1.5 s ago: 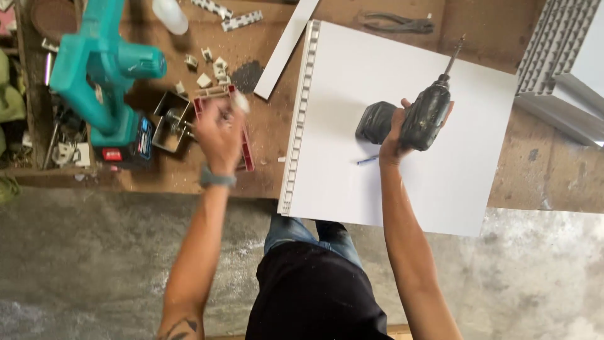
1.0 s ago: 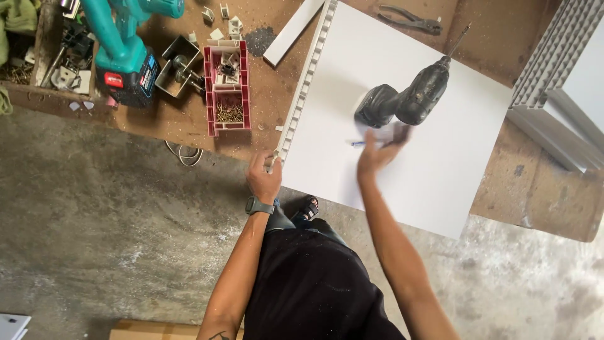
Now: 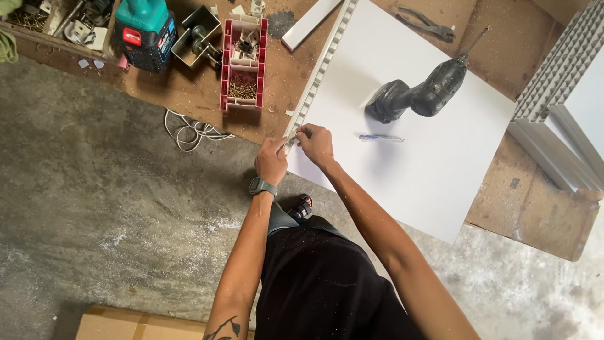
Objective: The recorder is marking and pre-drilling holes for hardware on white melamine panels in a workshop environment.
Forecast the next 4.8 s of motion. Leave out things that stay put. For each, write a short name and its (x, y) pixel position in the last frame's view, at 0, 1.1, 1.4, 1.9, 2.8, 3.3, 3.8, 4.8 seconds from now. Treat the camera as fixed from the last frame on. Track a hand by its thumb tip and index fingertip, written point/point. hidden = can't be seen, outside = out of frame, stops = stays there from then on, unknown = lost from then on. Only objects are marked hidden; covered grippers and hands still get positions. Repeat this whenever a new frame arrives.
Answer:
black cordless drill: (425, 93) (425, 93) (425, 93) (425, 93) (431, 85) (382, 155) (322, 155) (310, 137)
left hand: (283, 150)/(286, 139) (285, 150)/(290, 135) (284, 151)/(287, 135) (285, 154)/(292, 132) (288, 129)/(284, 139) (288, 133)/(284, 137) (287, 132)/(283, 135) (281, 128)/(280, 126)
right hand: (299, 133)/(298, 133) (291, 138)/(297, 138) (289, 138)/(296, 138) (366, 133)/(381, 131) (419, 75)/(445, 67) (367, 156)/(373, 129) (316, 165)/(315, 148) (311, 150)/(303, 122)

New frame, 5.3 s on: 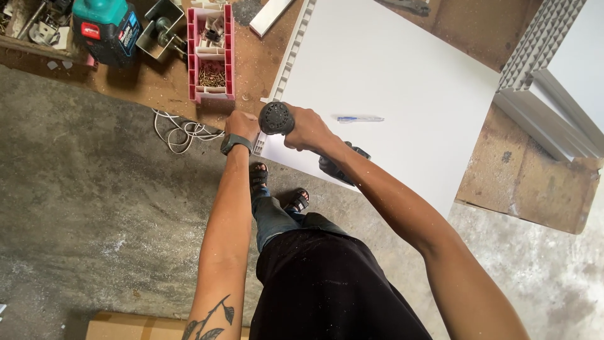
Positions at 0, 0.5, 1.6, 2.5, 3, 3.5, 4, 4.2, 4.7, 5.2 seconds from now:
black cordless drill: (285, 126) (288, 125) (289, 122) (326, 168) (305, 159) (310, 153) (316, 159) (320, 160) (308, 132) (295, 123)
left hand: (260, 122)/(258, 121) (263, 119)/(258, 118) (262, 114)/(261, 113) (248, 133)/(254, 125) (261, 92)/(269, 86) (266, 88)/(271, 91) (269, 90)/(273, 94) (270, 95)/(275, 100) (275, 135)/(268, 120) (274, 134)/(268, 121)
right hand: (291, 140)/(277, 113) (295, 139)/(278, 107) (296, 137)/(280, 108) (312, 182)/(318, 136) (292, 168)/(304, 127) (295, 160)/(299, 137) (298, 166)/(306, 138) (300, 169)/(306, 144) (302, 151)/(302, 139) (295, 142)/(291, 114)

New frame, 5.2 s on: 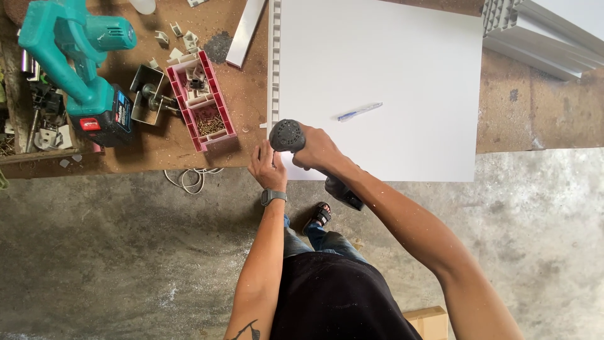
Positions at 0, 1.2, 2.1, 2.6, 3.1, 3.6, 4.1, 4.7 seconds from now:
black cordless drill: (295, 143) (301, 137) (296, 140) (296, 135) (300, 103) (355, 73) (360, 63) (362, 88)
left hand: (277, 151)/(269, 140) (275, 146)/(273, 139) (276, 150)/(276, 152) (270, 147)/(265, 135) (261, 121)/(256, 121) (212, 89)/(212, 90) (198, 78)/(196, 83) (278, 15)/(285, 26)
right hand: (299, 159)/(290, 133) (310, 148)/(284, 125) (300, 148)/(282, 129) (302, 147)/(280, 128) (305, 122)/(291, 106) (345, 89)/(343, 68) (344, 94)/(369, 48) (334, 106)/(355, 63)

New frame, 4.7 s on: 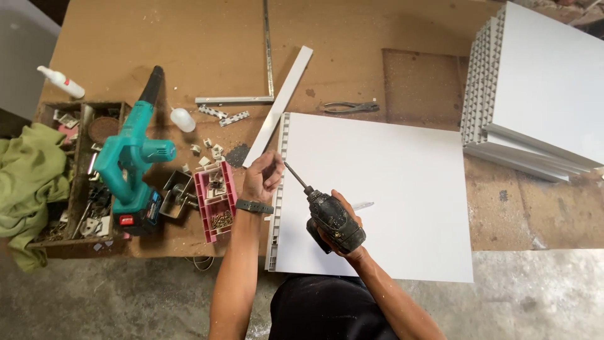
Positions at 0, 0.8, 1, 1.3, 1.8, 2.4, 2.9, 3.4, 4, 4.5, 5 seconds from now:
black cordless drill: (333, 223) (357, 216) (365, 215) (367, 211) (374, 165) (388, 161) (410, 161) stops
large white hollow-core panel: (370, 196) (370, 196) (370, 196) (370, 196) (370, 196) (327, 213) (388, 201) (357, 212) (375, 219) (384, 217) (384, 221)
small brass screw: (282, 161) (320, 153) (331, 153) (344, 150) (363, 117) hidden hidden hidden hidden (399, 95) (399, 95)
left hand: (268, 155)/(273, 163) (309, 149)/(313, 151) (319, 146)/(322, 151) (330, 144)/(330, 150) (339, 106)/(343, 111) (260, 150)/(254, 151) unknown
right hand: (316, 226)/(330, 192) (339, 220)/(358, 188) (345, 218)/(365, 187) (349, 210)/(367, 186) (372, 164)/(366, 147) (368, 181)/(390, 150) (435, 179)/(437, 177) (419, 181)/(421, 178) (451, 179)/(452, 171) (465, 178)/(466, 170) (466, 182)/(468, 175)

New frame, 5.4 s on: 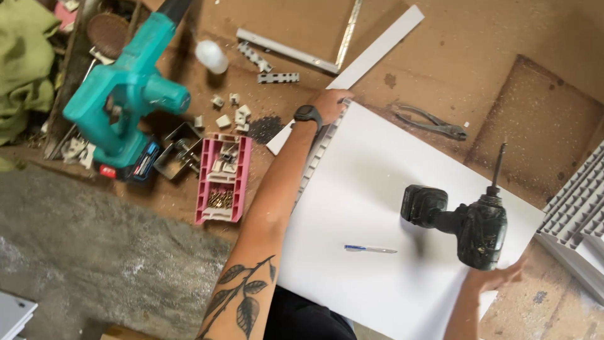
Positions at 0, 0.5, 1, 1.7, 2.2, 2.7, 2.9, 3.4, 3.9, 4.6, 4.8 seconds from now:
left hand: (343, 106)/(350, 92) (251, 115)/(239, 106) (245, 109)/(232, 93) (332, 110)/(328, 111) (336, 97)/(325, 108) (340, 94)/(329, 102) (337, 94)/(329, 103) (331, 99)/(322, 107) (333, 105)/(323, 107) (331, 117)/(325, 111) (333, 118)/(325, 112)
right hand: (500, 253)/(531, 253) (433, 262)/(452, 256) (426, 267)/(438, 258) (344, 196)/(366, 174) (344, 193)/(364, 173) stops

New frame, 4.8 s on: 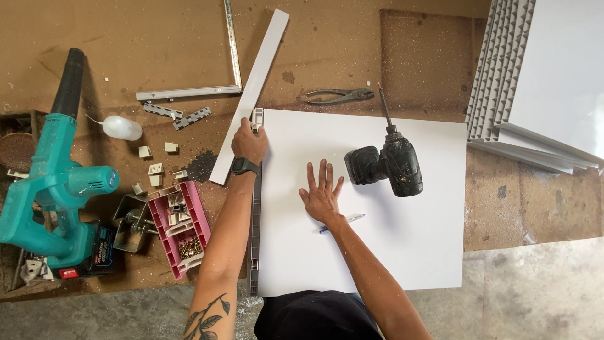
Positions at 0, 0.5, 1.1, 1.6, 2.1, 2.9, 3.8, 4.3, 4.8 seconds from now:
black cordless drill: (392, 166) (392, 166) (392, 166) (392, 166) (392, 166) (333, 171) (276, 134) stops
large white hollow-core panel: (358, 201) (358, 201) (360, 198) (359, 194) (359, 195) (357, 192) stops
small brass screw: (379, 85) (379, 85) (379, 85) (379, 85) (379, 85) (280, 119) hidden hidden hidden
left hand: (262, 128)/(253, 126) (263, 125)/(254, 123) (262, 111)/(262, 107) (261, 110)/(262, 107) (260, 110)/(261, 108) (258, 107)/(261, 105) stops
right hand: (300, 189)/(310, 164) (300, 188)/(310, 163) (300, 189)/(312, 164) (301, 189)/(312, 164) (365, 190)/(402, 175) (314, 166)/(344, 124) (263, 142)/(272, 125) stops

